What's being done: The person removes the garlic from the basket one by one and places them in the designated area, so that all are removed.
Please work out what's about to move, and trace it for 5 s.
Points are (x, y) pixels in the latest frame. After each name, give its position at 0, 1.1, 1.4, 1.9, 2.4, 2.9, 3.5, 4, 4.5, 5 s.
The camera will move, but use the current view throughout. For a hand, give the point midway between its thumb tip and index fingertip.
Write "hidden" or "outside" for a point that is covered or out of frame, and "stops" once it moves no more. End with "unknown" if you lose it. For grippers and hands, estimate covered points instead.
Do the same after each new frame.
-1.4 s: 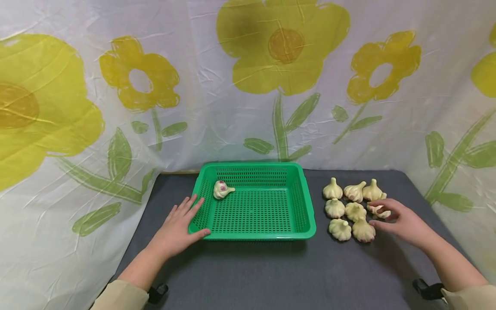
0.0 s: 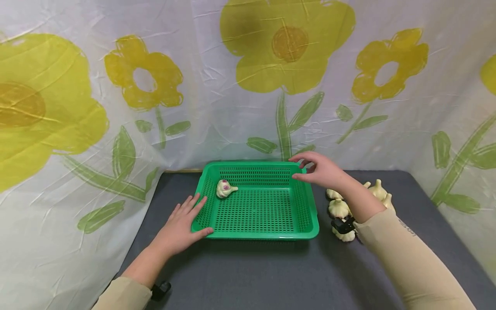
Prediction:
garlic bulb with purple streaks: (225, 189) (225, 189) (225, 189) (225, 189) (224, 188) (224, 191) (224, 194) (227, 196) (235, 191) (242, 186)
right hand: (284, 169) (241, 179) (234, 183) (223, 187) (218, 187) (220, 190) (218, 191) (221, 196) (227, 192) (234, 188)

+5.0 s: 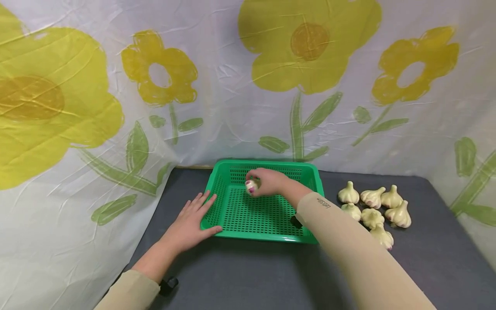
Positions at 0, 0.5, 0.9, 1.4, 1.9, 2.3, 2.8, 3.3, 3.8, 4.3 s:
garlic bulb with purple streaks: (253, 185) (260, 184) (270, 185) (294, 180) (321, 188) (355, 196) (394, 215) (413, 229) (411, 239) (407, 237)
right hand: (244, 188) (250, 187) (259, 187) (282, 183) (310, 189) (343, 195) (378, 212) (395, 226) (395, 238) (389, 233)

